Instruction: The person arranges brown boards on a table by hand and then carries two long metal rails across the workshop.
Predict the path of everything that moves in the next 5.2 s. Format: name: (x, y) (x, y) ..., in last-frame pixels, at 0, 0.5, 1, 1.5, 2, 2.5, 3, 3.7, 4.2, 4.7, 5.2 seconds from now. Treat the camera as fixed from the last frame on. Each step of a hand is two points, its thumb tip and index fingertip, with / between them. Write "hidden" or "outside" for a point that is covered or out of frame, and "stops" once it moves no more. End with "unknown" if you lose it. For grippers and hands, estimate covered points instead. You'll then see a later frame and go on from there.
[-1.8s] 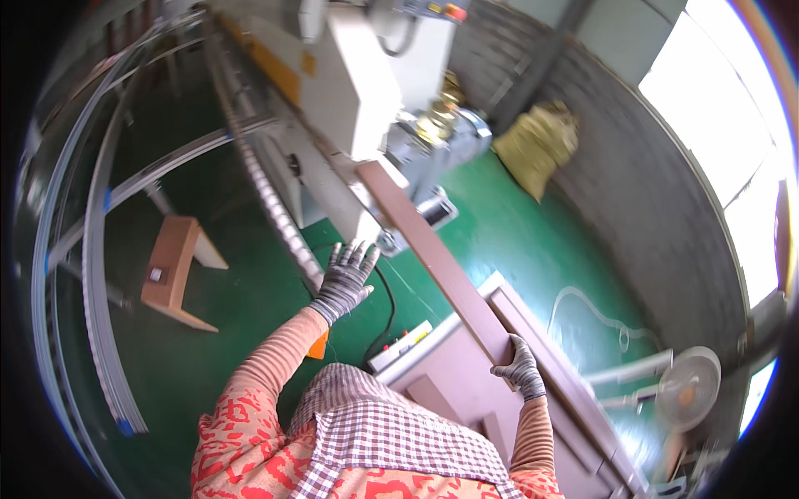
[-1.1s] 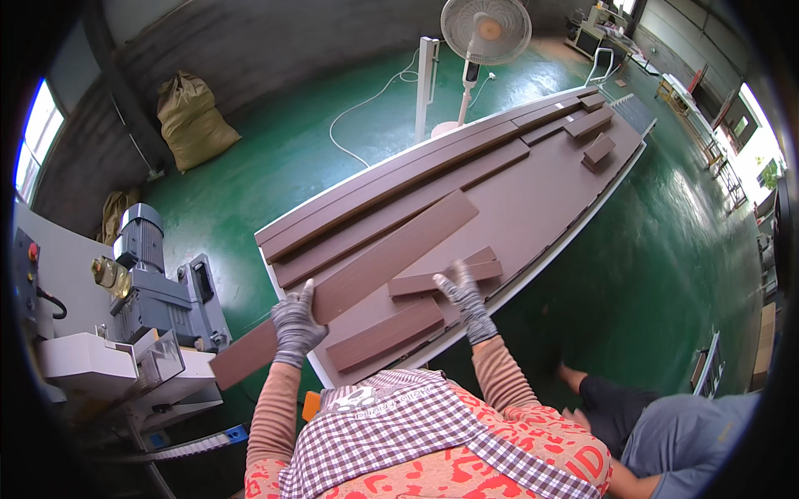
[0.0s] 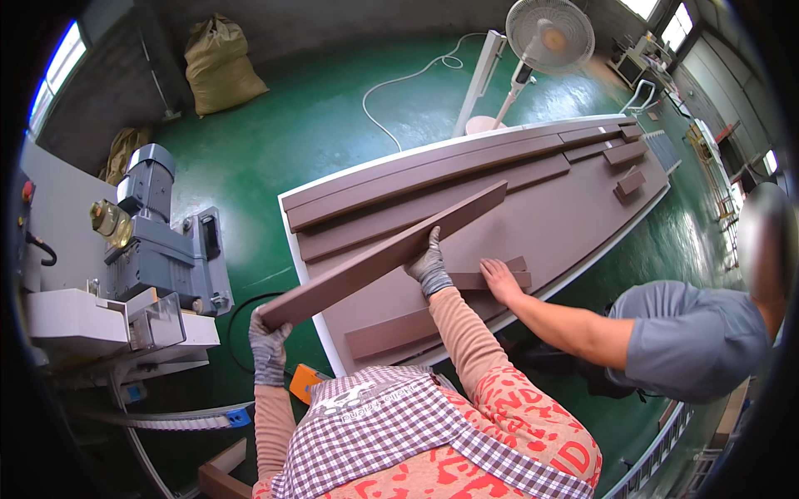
medium-length wide brown board: (390, 254) (397, 283) (388, 268) (404, 235) (410, 219) stops
long brown board: hidden hidden hidden hidden hidden hidden hidden hidden (107, 351) (107, 351) (155, 309)
left hand: (290, 326)/(270, 307) (280, 373)/(280, 375) (298, 345)/(289, 335) (298, 285)/(297, 282) (315, 287)/(312, 277) (301, 370)/(302, 362) (302, 371)/(300, 363) (253, 357)/(239, 344) (204, 379)/(193, 372) (211, 390)/(197, 384) (209, 397)/(198, 388)
right hand: (439, 226)/(416, 225) (424, 235)/(421, 232) (438, 236)/(417, 238) (422, 251)/(419, 247) (400, 356)/(398, 356) (392, 337)/(395, 327) (523, 265)/(583, 258) (391, 323)/(387, 311) (334, 352)/(328, 337) (207, 341)/(183, 303) (227, 306)/(195, 276)

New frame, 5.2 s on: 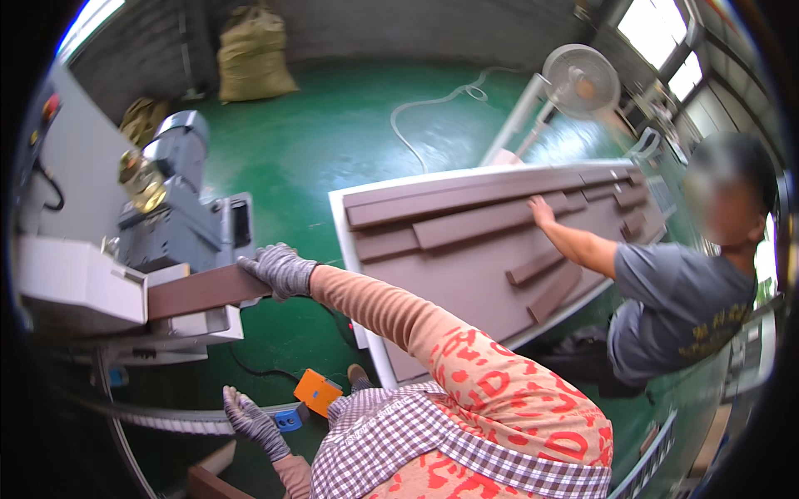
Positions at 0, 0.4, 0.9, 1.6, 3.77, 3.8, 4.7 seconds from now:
long brown board: (215, 288) (265, 278) (328, 265) (389, 255) (537, 323) (537, 324) (480, 292)
left hand: (240, 398)/(226, 386) (243, 382)/(224, 368) (234, 281)/(253, 271) (325, 256)/(330, 253) (183, 477)/(164, 452) (182, 477)/(163, 453) (194, 403)/(181, 389)
right hand: (284, 296)/(246, 258) (343, 278)/(306, 241) (430, 253)/(397, 216) (422, 243)/(411, 244) (524, 262)/(527, 263) (525, 262)/(527, 263) (488, 271)/(487, 274)

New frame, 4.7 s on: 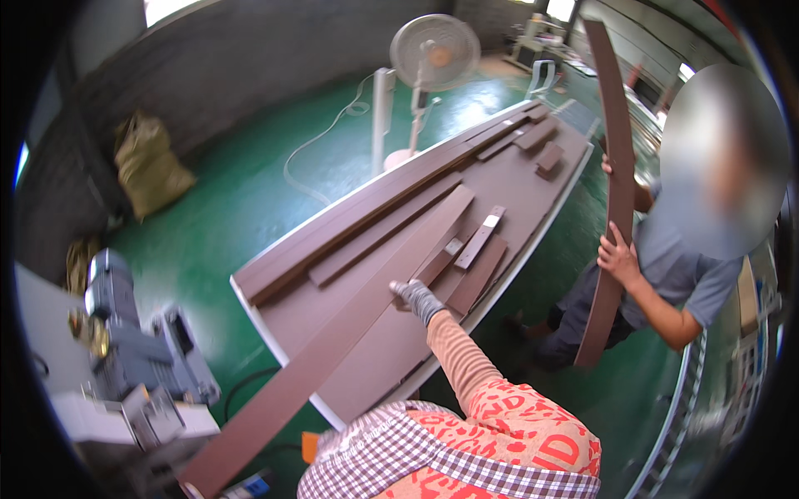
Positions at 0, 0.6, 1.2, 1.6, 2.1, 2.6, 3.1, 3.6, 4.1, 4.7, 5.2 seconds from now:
long brown board: (350, 324) (400, 268) (376, 291) (380, 292) (380, 306) (377, 306) (372, 272) (372, 272) (388, 261) (389, 244) (382, 248)
medium-length brown board: (385, 228) (385, 228) (385, 228) (385, 228) (385, 236) (385, 249) (356, 290) (368, 297) (374, 297) (357, 276) (344, 277)
left hand: (188, 489)/(181, 483) (236, 374)/(230, 365) (245, 411)/(232, 402) (257, 406)/(242, 400) (283, 426)/(260, 420) (284, 417)/(267, 413) (322, 382)/(284, 343) (317, 404)/(285, 370) (319, 377)/(293, 342) (321, 325)/(302, 291) (311, 318)/(287, 291)

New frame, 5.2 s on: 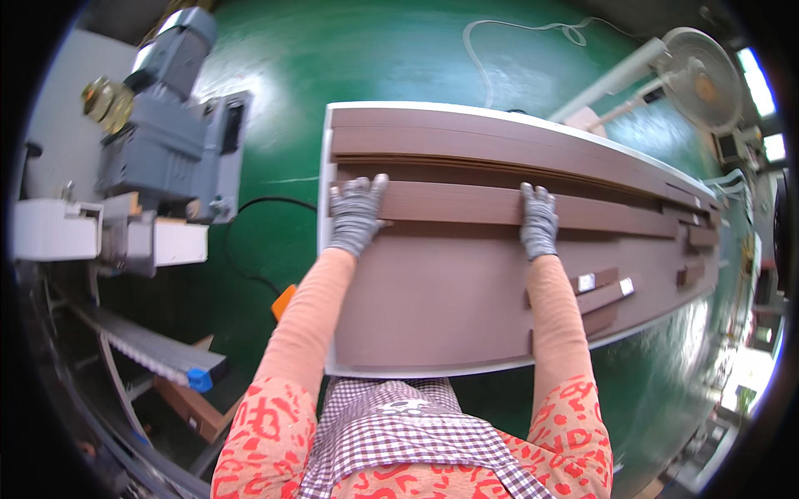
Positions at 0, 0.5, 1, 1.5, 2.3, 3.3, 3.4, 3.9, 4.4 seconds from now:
long brown board: (518, 207) (559, 200) (568, 198) (580, 197) stops
medium-length brown board: (456, 203) (507, 194) (520, 195) stops
left hand: (386, 225)/(381, 176) (351, 206)/(351, 157) (348, 200)/(351, 154) (364, 267)/(343, 236) (531, 293)/(522, 263) (597, 319)/(597, 293) (616, 326)/(616, 306) (642, 370)/(631, 372) (647, 361)/(636, 364)
right hand: (534, 211)/(527, 184) (517, 196)/(516, 190) (504, 197)/(509, 180) (470, 376)/(469, 365) (600, 407)/(606, 401) (710, 251)/(710, 244) (704, 232)/(703, 226) (680, 215)/(680, 205) (687, 221)/(686, 210)

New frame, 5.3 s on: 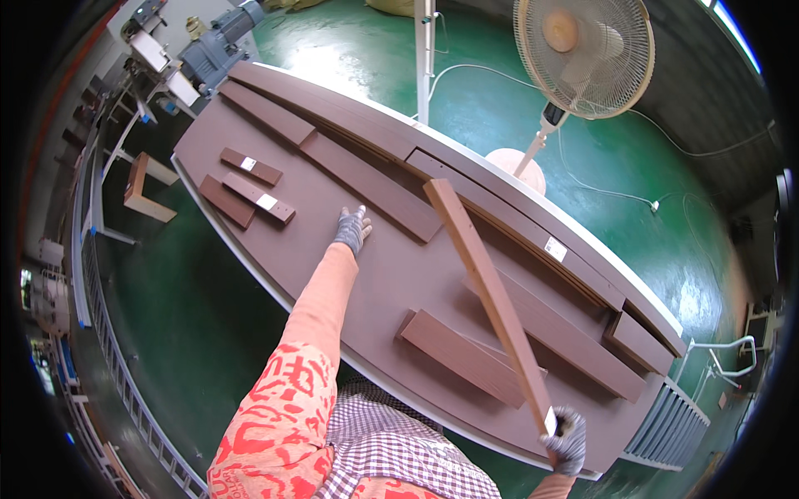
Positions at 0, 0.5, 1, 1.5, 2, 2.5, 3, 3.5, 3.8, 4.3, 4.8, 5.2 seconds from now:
long narrow brown strip with label: (502, 318) (436, 347) (483, 394) (451, 407) (519, 355) (538, 356) (545, 350) (550, 342) (554, 347) stops
wide brown plank: (562, 337) (562, 337) (562, 337) (562, 337) (562, 337) (564, 337) (567, 331) (567, 317) (575, 319) stops
left hand: (363, 206)/(345, 207) (384, 186)/(374, 181) (343, 257)/(347, 248) (337, 354)/(369, 309) (443, 325)/(463, 292) (442, 304)/(448, 283) (463, 308)/(464, 288) (477, 310)/(474, 293) (464, 306)/(470, 290) (315, 338)/(319, 327) (219, 320)/(220, 312) (199, 315)/(203, 313)
right hand: (541, 440)/(550, 415) (468, 467)/(486, 442) (493, 447)/(512, 424) (481, 444)/(494, 414) (554, 389)/(568, 369) (568, 380)/(575, 374) (584, 376)/(586, 373) (599, 364)/(601, 363) (579, 383)/(595, 372) (385, 359)/(389, 347) (286, 239)/(281, 220) (291, 218)/(290, 198)

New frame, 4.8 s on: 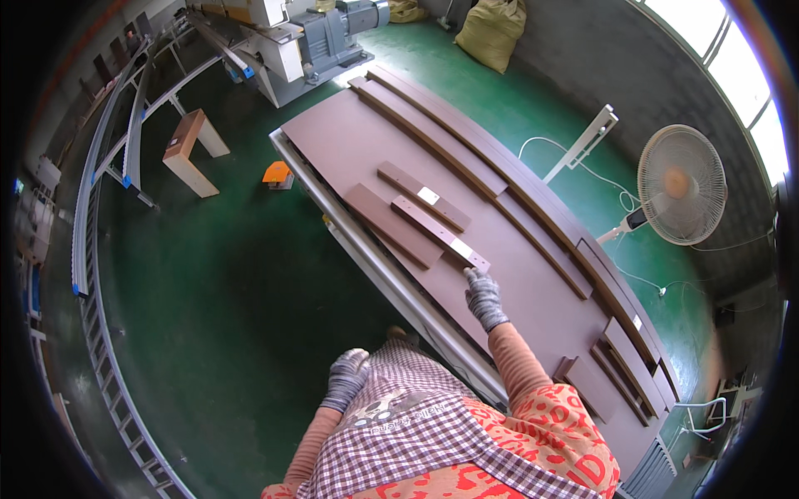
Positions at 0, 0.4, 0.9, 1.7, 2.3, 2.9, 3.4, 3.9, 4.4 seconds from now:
short brown strip with label and holes: (441, 233) (433, 232) (409, 183) (417, 199) (389, 189) (461, 369) (599, 379) (636, 392) (645, 402)
short brown strip with label and holes: (424, 196) (424, 196) (408, 193) (422, 200) (388, 201) (455, 368) (592, 378) (629, 393) (638, 403)
left hand: (368, 363)/(366, 353) (294, 342)/(294, 340) (256, 313)/(258, 314) (260, 267)/(260, 270) (351, 189)/(373, 157) (412, 337)/(438, 325) (559, 369)/(568, 354) (613, 389)/(620, 378) (626, 400)/(635, 388)
right hand: (470, 290)/(467, 270) (459, 266)/(459, 246) (425, 217)/(444, 205) (421, 226)/(439, 206) (405, 220)/(410, 214) (434, 369)/(467, 361) (479, 446)/(489, 444) outside outside

